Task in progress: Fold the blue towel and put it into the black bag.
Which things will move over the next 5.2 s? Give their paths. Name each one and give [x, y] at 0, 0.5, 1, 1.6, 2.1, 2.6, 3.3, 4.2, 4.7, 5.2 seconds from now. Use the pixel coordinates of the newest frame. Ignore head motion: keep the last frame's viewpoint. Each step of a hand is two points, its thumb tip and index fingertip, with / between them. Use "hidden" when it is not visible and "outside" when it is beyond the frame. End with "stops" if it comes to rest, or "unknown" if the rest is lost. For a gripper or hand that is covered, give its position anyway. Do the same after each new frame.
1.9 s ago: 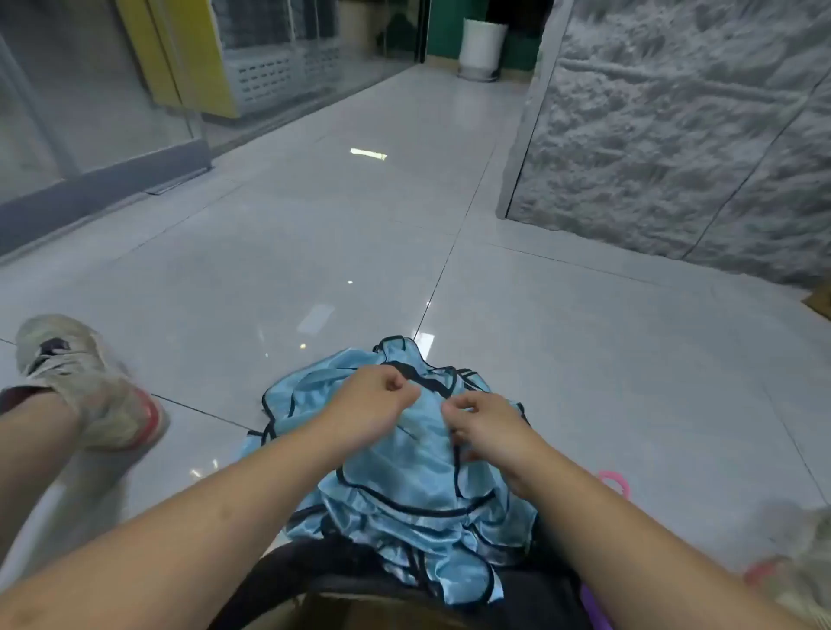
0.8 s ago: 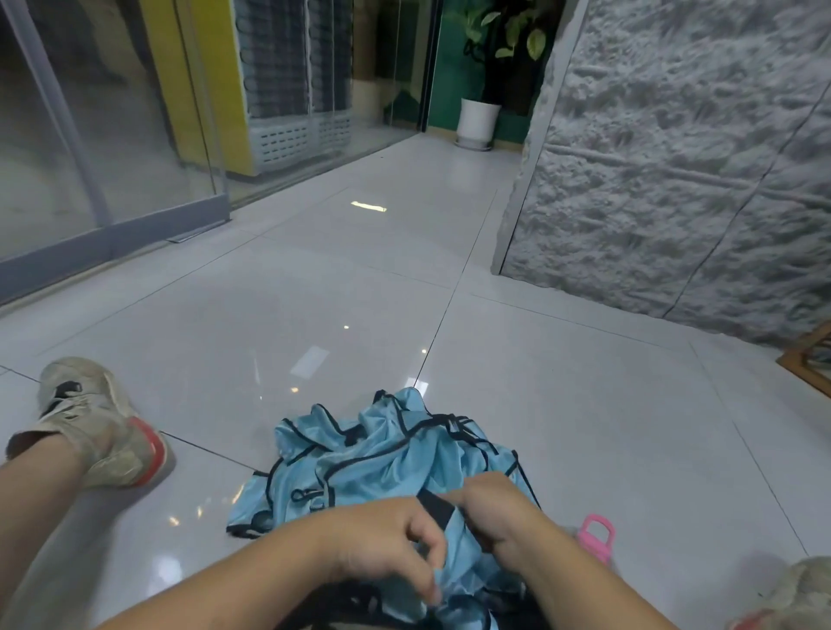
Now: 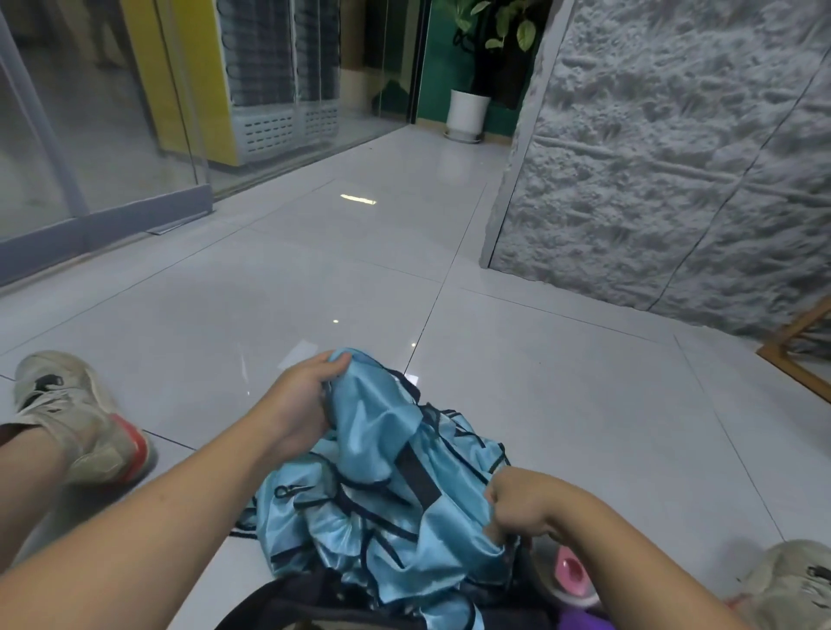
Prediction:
light blue vest with black trim: [403, 474] [383, 474] [414, 510] [389, 486] [402, 510] [423, 452] [438, 453] [493, 333] [470, 309] [448, 310]
left hand: [353, 356]/[368, 364] [417, 379]/[421, 402] [414, 456]/[420, 475] [355, 429]/[358, 440] [381, 405]/[387, 398] [453, 350]/[504, 344] [391, 449]/[376, 442] [462, 95]/[475, 81] outside [384, 7]/[403, 8]
right hand: [498, 538]/[500, 526] [440, 454]/[459, 383] [442, 480]/[456, 461] [427, 440]/[425, 454] [427, 500]/[409, 491] [496, 319]/[487, 288] [502, 312]/[488, 284] [687, 83]/[661, 75] [697, 122]/[668, 104] [636, 234]/[606, 234]

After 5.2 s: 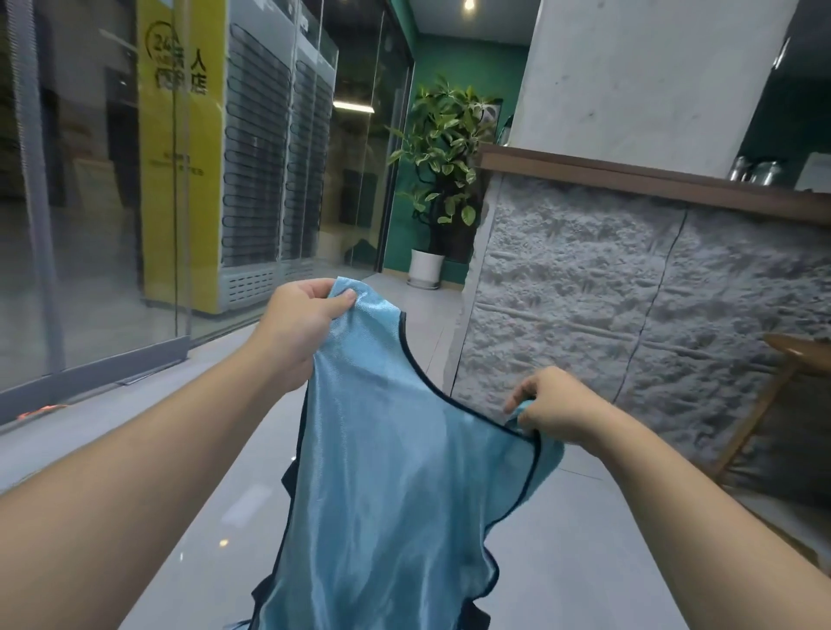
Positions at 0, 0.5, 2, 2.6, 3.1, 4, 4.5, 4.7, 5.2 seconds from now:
light blue vest with black trim: [396, 494] [392, 506] [381, 513] [402, 486] [390, 479] [395, 500] [409, 486] [418, 479] [399, 500]
left hand: [353, 297]/[365, 296] [351, 310]/[363, 308] [347, 312]/[360, 311] [295, 287]/[304, 283] [275, 285]/[283, 278] [303, 283]/[316, 291] [310, 300]/[325, 286] [307, 313]/[319, 277] [323, 317]/[336, 320]
right hand: [532, 424]/[512, 423] [514, 434]/[527, 430] [511, 401]/[492, 417] [569, 349]/[568, 347] [584, 357]/[580, 361] [562, 320]/[541, 323] [547, 325]/[537, 310] [564, 319]/[551, 298] [549, 317]/[526, 317]

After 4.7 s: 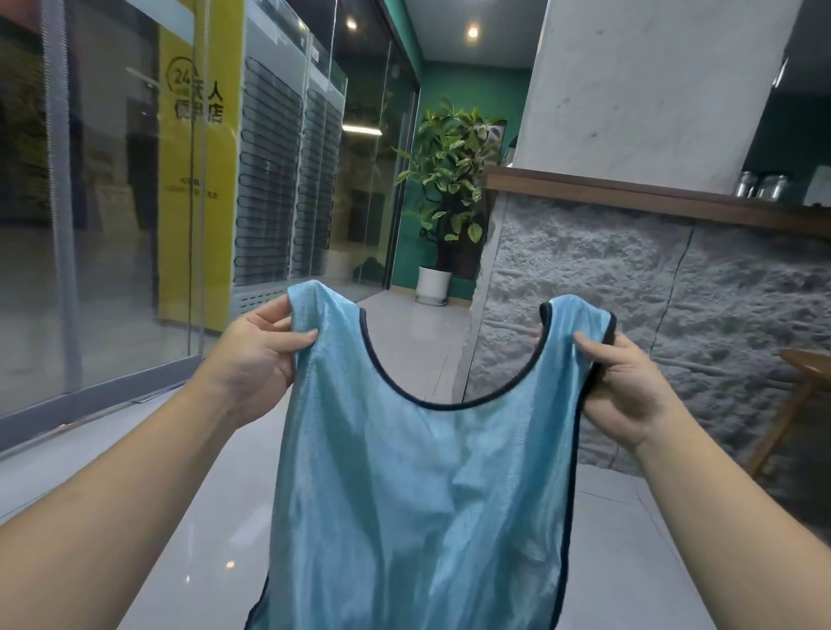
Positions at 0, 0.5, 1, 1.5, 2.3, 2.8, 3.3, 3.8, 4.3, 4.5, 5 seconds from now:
light blue vest with black trim: [428, 500] [410, 521] [426, 504] [412, 510] [423, 508] [417, 527] [394, 509] [375, 501] [364, 488] [354, 487] [358, 498]
left hand: [319, 335]/[332, 301] [335, 339]/[348, 341] [325, 332]/[342, 311] [332, 348]/[356, 328] [442, 395]/[440, 352] [447, 388]/[458, 372] [398, 355]/[414, 340] [399, 332]/[411, 316] [352, 320]/[364, 304] [363, 321]/[375, 307] [381, 332]/[395, 316]
right hand: [571, 339]/[557, 318] [556, 337]/[533, 336] [584, 352]/[579, 316] [536, 346]/[521, 340] [455, 390]/[459, 370] [439, 378]/[425, 360] [465, 412]/[447, 408] [445, 486]/[429, 488] [432, 470]/[472, 460] [395, 475]/[398, 468] [390, 522]/[408, 504]

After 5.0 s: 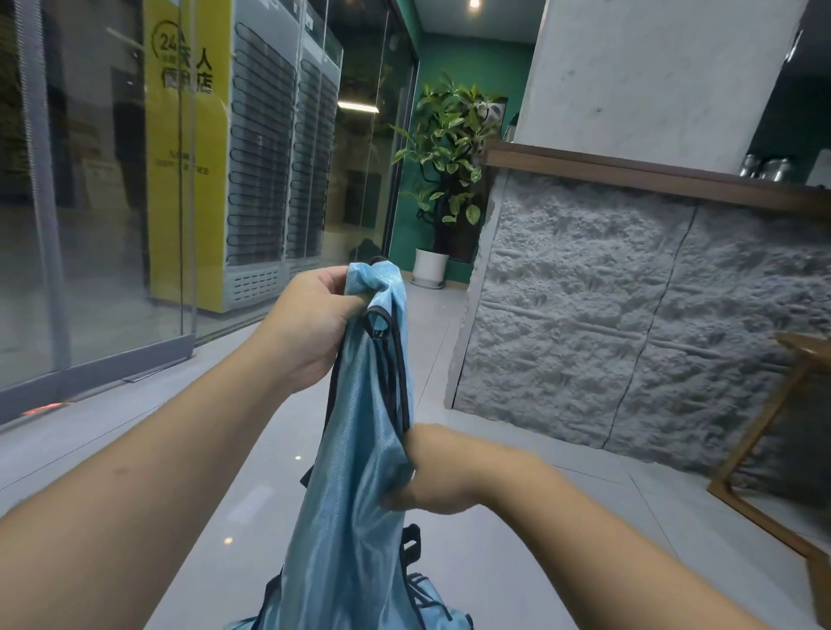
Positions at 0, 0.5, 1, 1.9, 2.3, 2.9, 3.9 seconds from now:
light blue vest with black trim: [353, 474] [361, 461] [374, 465] [392, 488] [403, 482] [415, 474] [394, 512]
left hand: [377, 305]/[392, 287] [345, 281]/[355, 263] [349, 273]/[353, 261] [358, 287]/[361, 297] [349, 303]/[361, 318] [322, 299]/[362, 322] [348, 408]/[365, 405]
right hand: [385, 498]/[404, 481] [437, 451]/[441, 457] [456, 421]/[466, 417] [465, 421]/[446, 413] [463, 392]/[445, 391] [466, 372]/[446, 367] [474, 400]/[457, 393]

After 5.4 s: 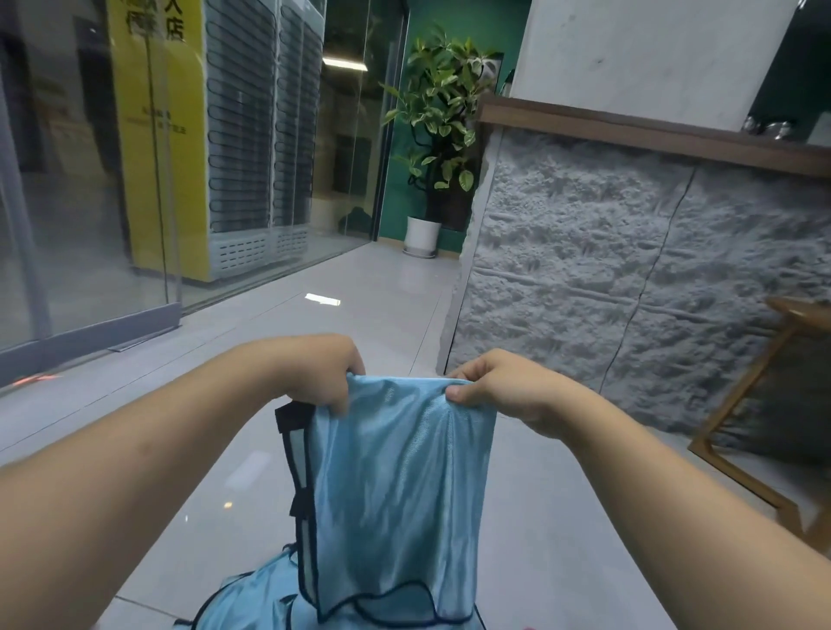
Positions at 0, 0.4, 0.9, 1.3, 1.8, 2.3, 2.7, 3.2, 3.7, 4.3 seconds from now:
light blue vest with black trim: [392, 494] [410, 467] [384, 453] [377, 473] [394, 426] [402, 437] [407, 461] [400, 469] [394, 505] [387, 509]
left hand: [333, 417]/[344, 410] [346, 365]/[336, 358] [371, 334]/[384, 344] [314, 329]/[334, 384] [351, 408]/[372, 389] [348, 359]/[361, 359] [349, 429]/[350, 405] [379, 396]/[367, 397] [358, 411]/[353, 415] [313, 463]/[323, 445]
right hand: [444, 396]/[452, 414] [470, 354]/[463, 363] [457, 398]/[435, 371] [429, 409]/[417, 397] [463, 382]/[450, 362] [468, 368]/[455, 361] [453, 434]/[456, 398] [455, 456]/[451, 434] [428, 480]/[426, 469] [458, 483]/[442, 470]

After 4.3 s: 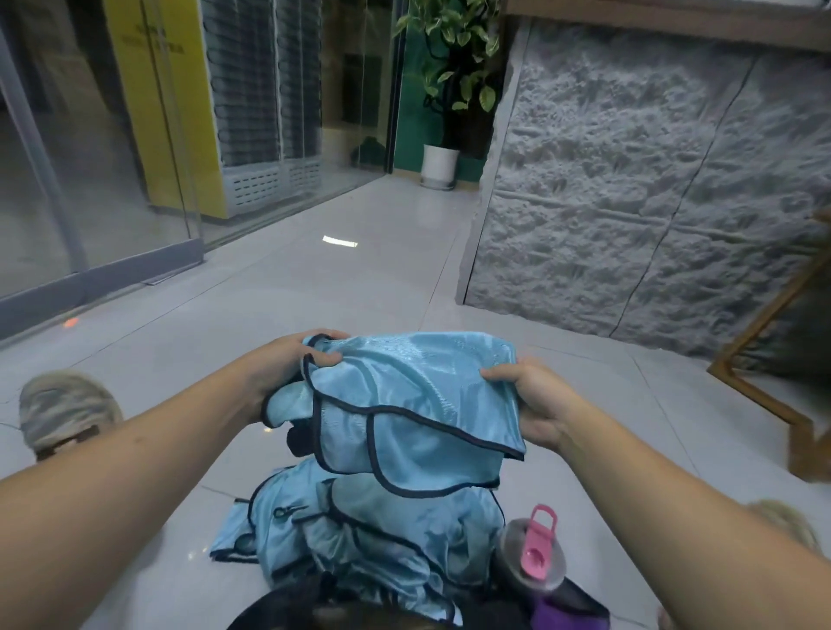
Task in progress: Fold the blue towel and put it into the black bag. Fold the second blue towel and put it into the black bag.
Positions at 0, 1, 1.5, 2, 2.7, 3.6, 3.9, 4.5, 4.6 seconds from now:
light blue vest with black trim: [413, 405] outside outside outside outside [367, 621] stops
light blue vest with black trim: [390, 526] [390, 526] [390, 526] [390, 526] [390, 526] [380, 510] [381, 509] [389, 465] [390, 462]
left hand: [343, 362]/[351, 349] [325, 611]/[342, 591] outside outside/[365, 607] outside [363, 493]/[345, 463] [347, 464]/[340, 471] [324, 345]/[329, 349] [325, 347]/[330, 347]
right hand: [479, 380]/[463, 371] outside outside outside outside [413, 512]/[423, 466] [406, 512]/[417, 483] [456, 432]/[454, 450] [465, 411]/[458, 426]

